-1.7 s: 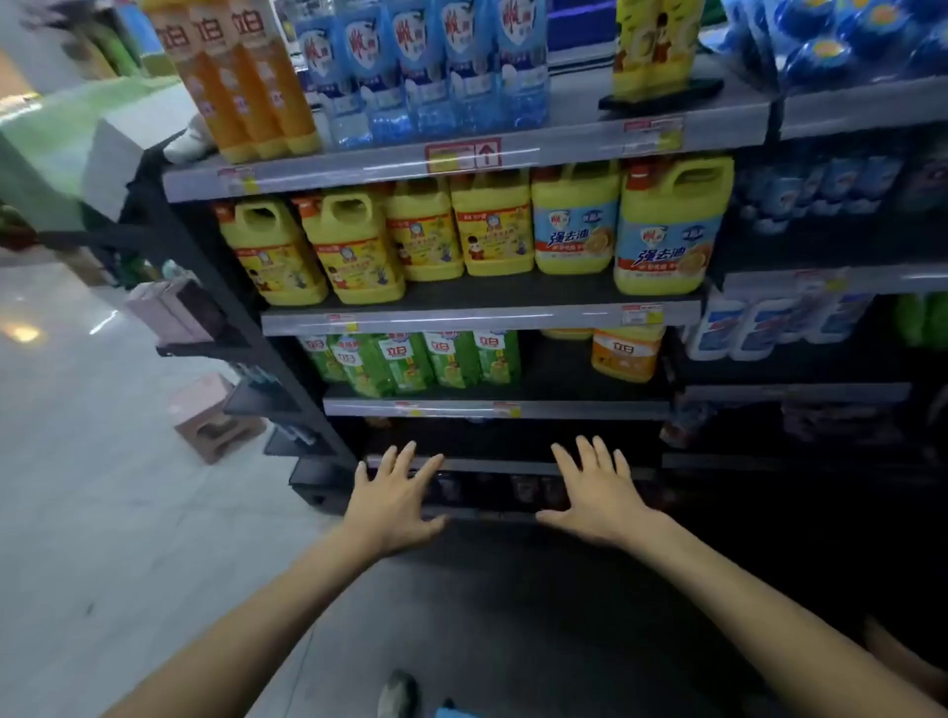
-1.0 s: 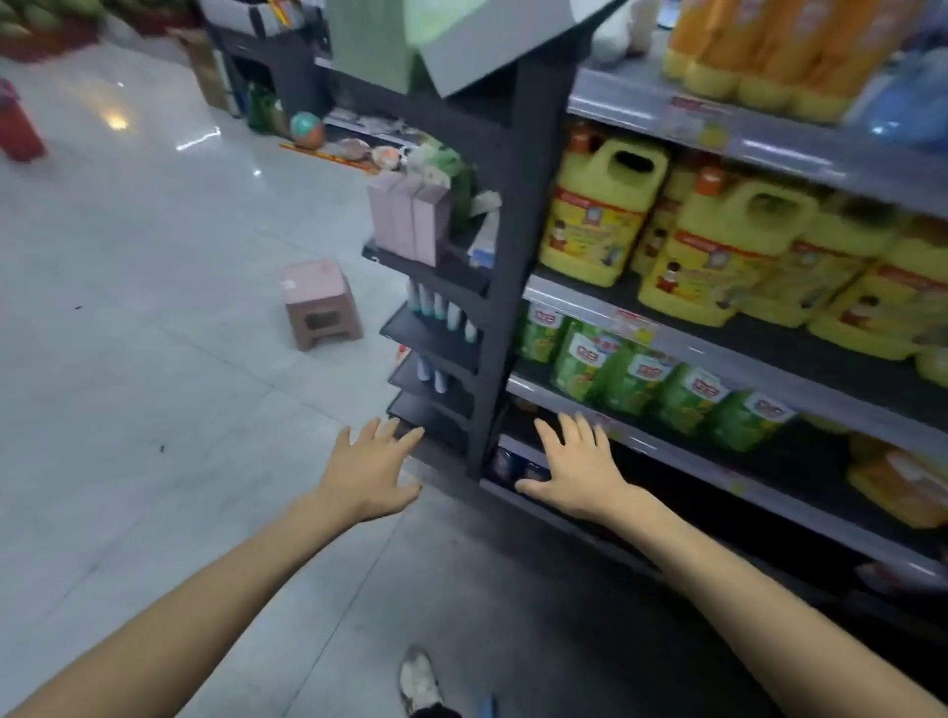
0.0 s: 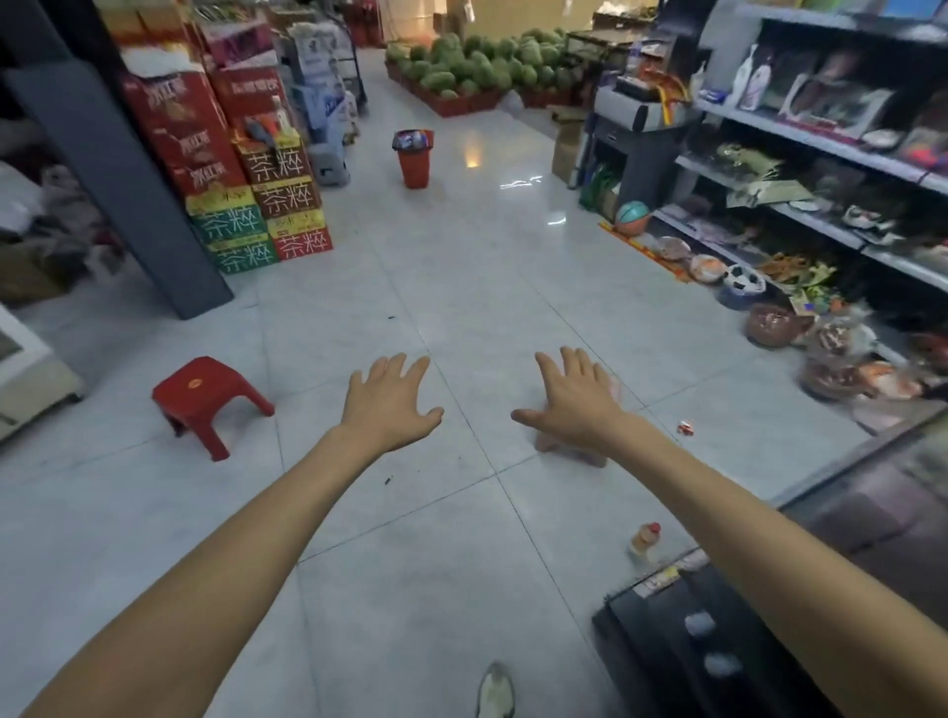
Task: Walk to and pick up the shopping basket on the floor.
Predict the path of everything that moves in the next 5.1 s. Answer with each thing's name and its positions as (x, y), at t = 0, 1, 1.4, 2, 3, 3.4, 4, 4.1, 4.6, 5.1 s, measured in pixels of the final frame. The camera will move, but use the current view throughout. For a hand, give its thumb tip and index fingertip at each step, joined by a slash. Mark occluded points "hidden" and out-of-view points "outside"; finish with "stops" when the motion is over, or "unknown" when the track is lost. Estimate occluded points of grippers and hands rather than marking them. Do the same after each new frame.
left hand: (440, 406)/(422, 353) (401, 203)/(388, 182) (431, 153)/(420, 135) (445, 87)/(432, 78) (430, 61)/(422, 57) (418, 58)/(410, 50) (402, 50)/(396, 45) (404, 50)/(398, 45) (406, 48)/(399, 44) (386, 57)/(376, 55)
right hand: (513, 410)/(542, 353) (448, 195)/(460, 168) (466, 141)/(484, 123) (477, 89)/(487, 73) (455, 65)/(462, 56) (441, 58)/(446, 49) (425, 48)/(433, 41) (427, 49)/(434, 43) (426, 45)/(429, 39) (404, 48)/(400, 41)

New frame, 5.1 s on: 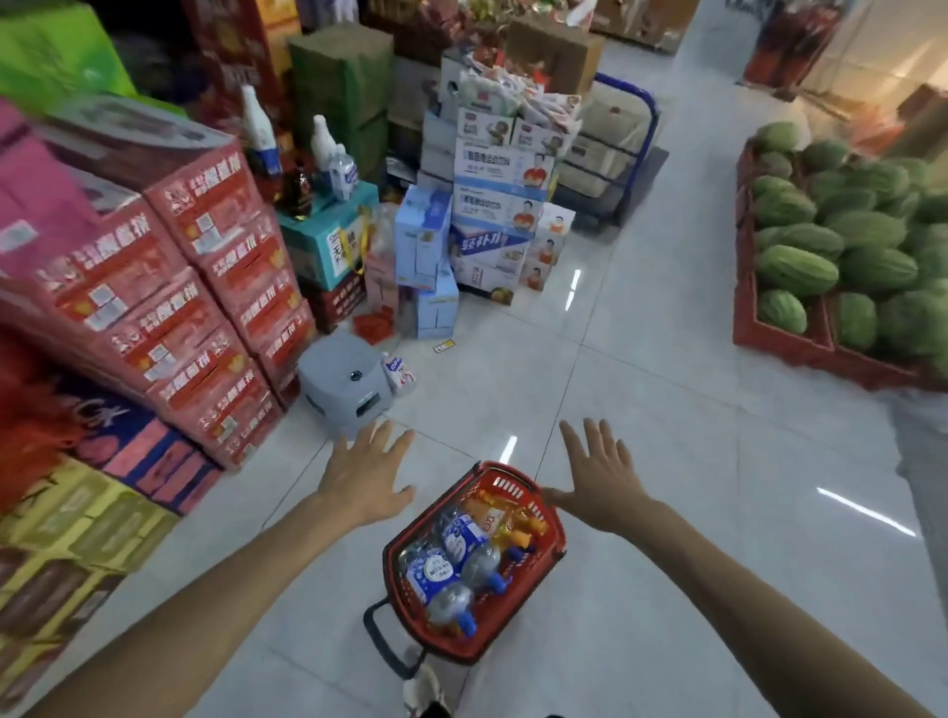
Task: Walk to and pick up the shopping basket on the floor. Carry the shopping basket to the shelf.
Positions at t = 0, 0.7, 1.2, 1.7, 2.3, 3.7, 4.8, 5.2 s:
red shopping basket: (474, 561) (474, 561) (479, 556) (486, 562) (485, 568) (421, 661) outside outside
yellow dish soap pump bottle: (492, 521) (492, 521) (492, 521) (486, 521) (490, 525) (395, 612) outside outside
clear pump bottle with blue label: (437, 585) (437, 585) (437, 585) (435, 581) (434, 585) outside outside outside
clear pump bottle with blue label: (470, 548) (470, 548) (470, 548) (464, 544) (466, 548) (375, 705) outside outside
left hand: (415, 481)/(407, 423) (418, 552)/(371, 537) (440, 591)/(418, 599) (404, 594)/(405, 614) (408, 585)/(405, 613) outside outside outside
right hand: (533, 488)/(567, 416) (522, 441)/(514, 396) (522, 499)/(514, 464) (511, 494)/(517, 477) (521, 493)/(524, 486) (400, 521)/(400, 505) outside outside

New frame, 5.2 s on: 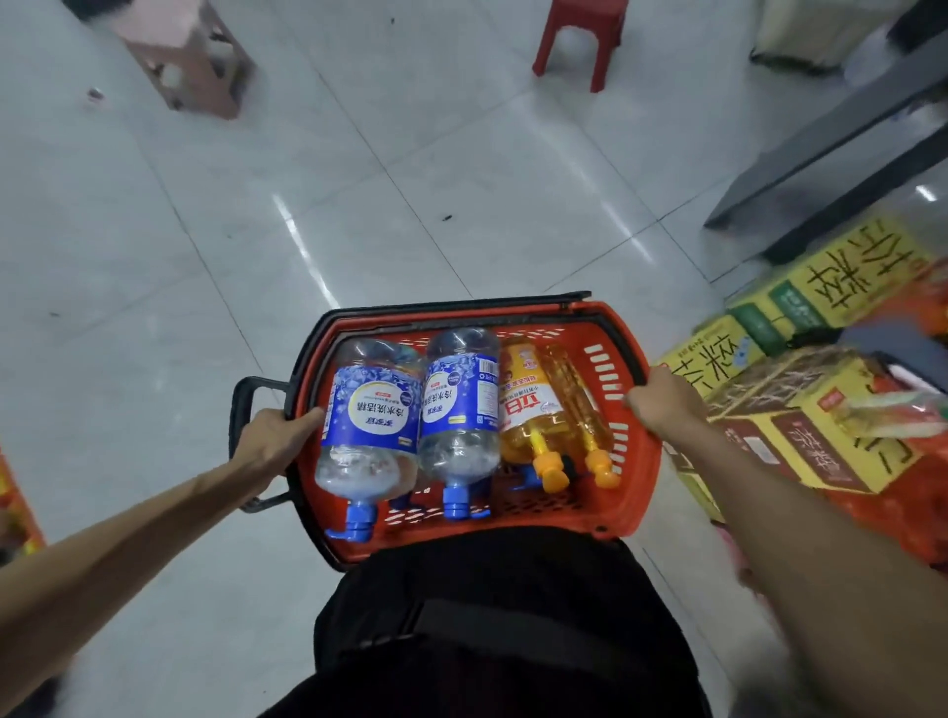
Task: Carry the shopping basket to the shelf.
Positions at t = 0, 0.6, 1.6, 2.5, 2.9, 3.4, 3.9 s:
red shopping basket: (474, 432) (436, 190) outside outside outside outside outside
yellow dish soap pump bottle: (529, 410) (473, 140) outside outside outside outside outside
clear pump bottle with blue label: (369, 425) (340, 149) outside outside outside outside outside
clear pump bottle with blue label: (461, 407) (419, 166) outside outside outside outside outside
left hand: (325, 409)/(313, 437) (297, 178)/(289, 212) outside outside outside outside outside
right hand: (628, 391)/(633, 391) (542, 130)/(556, 139) outside outside outside outside outside

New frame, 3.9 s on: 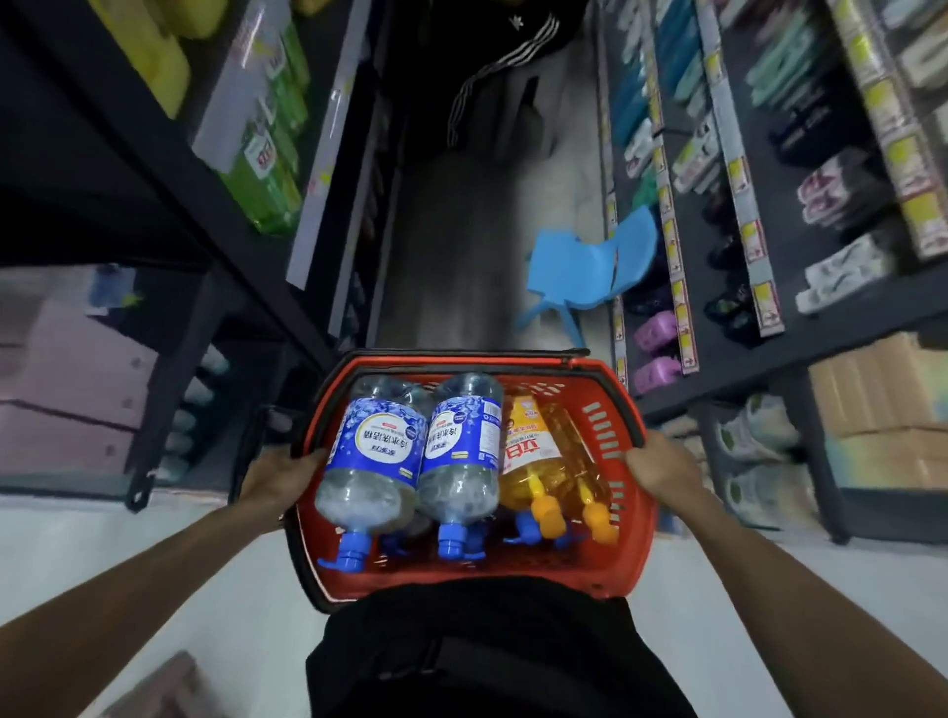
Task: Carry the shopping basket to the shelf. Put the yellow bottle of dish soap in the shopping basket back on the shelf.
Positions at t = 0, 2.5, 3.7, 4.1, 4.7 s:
red shopping basket: (471, 477) (438, 273) stops
yellow dish soap pump bottle: (529, 456) (444, 245) stops
clear pump bottle with blue label: (375, 456) (418, 304) stops
clear pump bottle with blue label: (462, 449) (429, 265) stops
left hand: (338, 444)/(325, 461) (445, 290)/(422, 297) (436, 237)/(411, 256) (435, 246)/(409, 251) (432, 251)/(410, 251)
right hand: (625, 455)/(630, 465) (454, 222)/(445, 218) (453, 224)/(417, 225) (441, 243)/(409, 240) (437, 242)/(412, 237)

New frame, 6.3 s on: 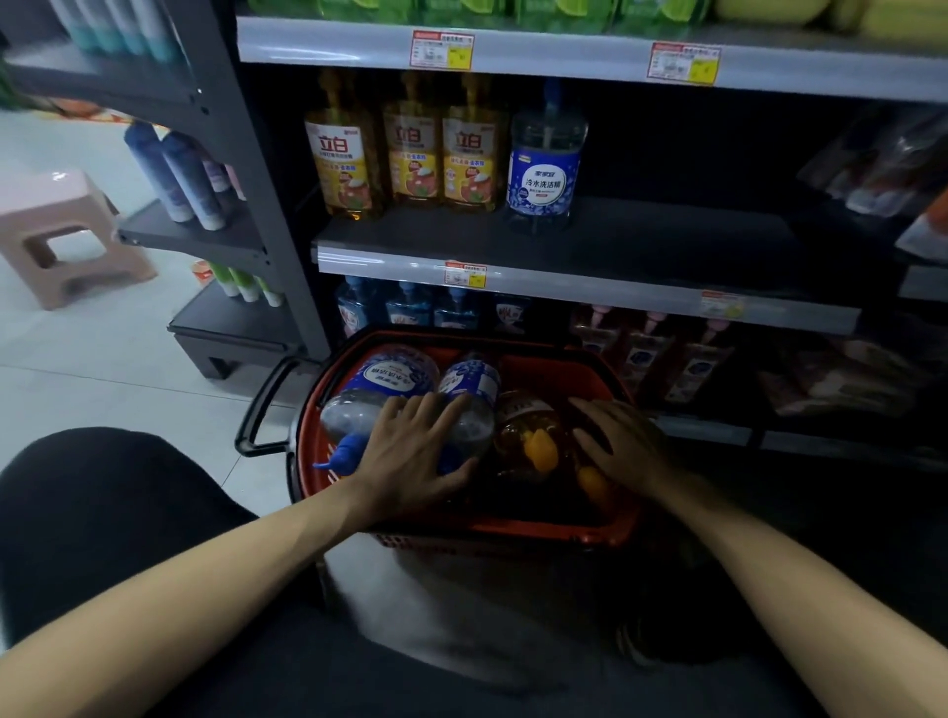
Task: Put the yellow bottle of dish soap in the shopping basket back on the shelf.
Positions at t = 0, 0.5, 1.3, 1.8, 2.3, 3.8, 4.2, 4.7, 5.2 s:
yellow dish soap pump bottle: (527, 431) (527, 431) (527, 431) (527, 431) hidden hidden (524, 421) (527, 438) (542, 405)
clear pump bottle with blue label: (376, 392) (376, 392) (376, 399) (381, 419) (382, 420) (372, 425) (374, 401) stops
clear pump bottle with blue label: (465, 400) (465, 400) (462, 396) (459, 405) (462, 401) (454, 420) (461, 413) (501, 430) (501, 430)
left hand: (476, 457)/(464, 391) (478, 432)/(474, 380) (435, 403)/(453, 380) (423, 376)/(443, 357) (398, 359)/(427, 337) (431, 376)/(440, 372) (484, 422)/(493, 400) (485, 458)/(507, 411) (531, 416)/(521, 372)
right hand: (576, 430)/(574, 402) (527, 401)/(517, 368) (477, 464)/(450, 404) (450, 432)/(432, 402) (459, 421)/(449, 373) (469, 442)/(438, 397) (519, 405)/(512, 388) (556, 463)/(532, 398) (544, 416)/(536, 368)

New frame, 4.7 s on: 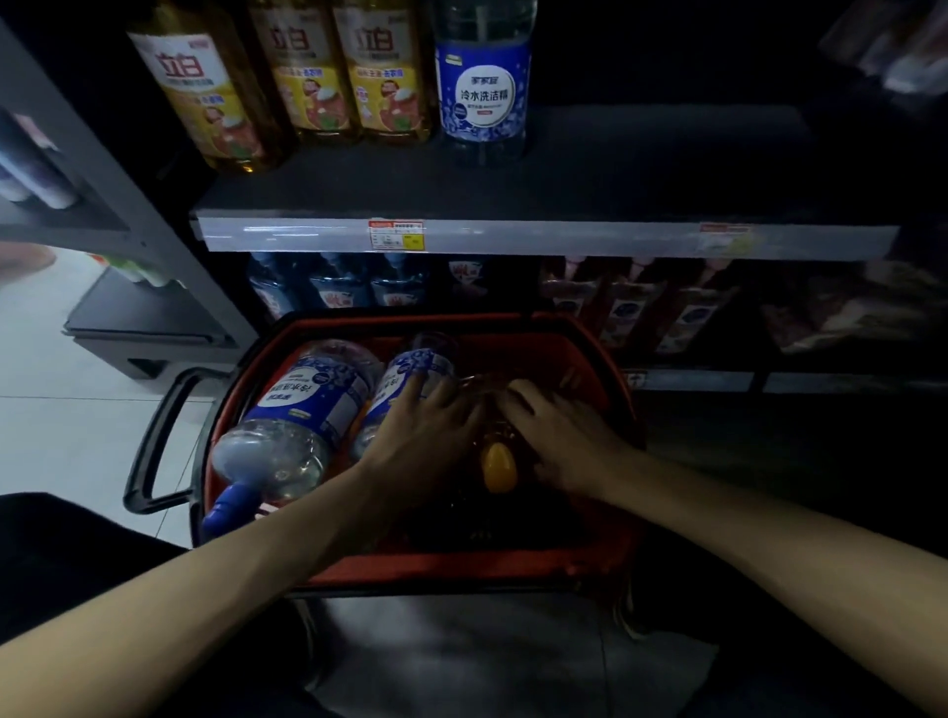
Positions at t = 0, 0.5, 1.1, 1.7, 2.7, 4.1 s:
yellow dish soap pump bottle: (496, 437) (508, 401) (443, 306) (321, 320) (238, 198) (263, 70)
left hand: (446, 471)/(468, 408) (493, 425)/(478, 363) (415, 305)/(407, 247) (320, 286)/(312, 257) (236, 172)/(272, 191) (298, 94)/(250, 86)
right hand: (533, 464)/(497, 389) (511, 419)/(496, 357) (449, 306)/(465, 235) (365, 286)/(378, 221) (256, 239)/(261, 221) (290, 164)/(322, 97)

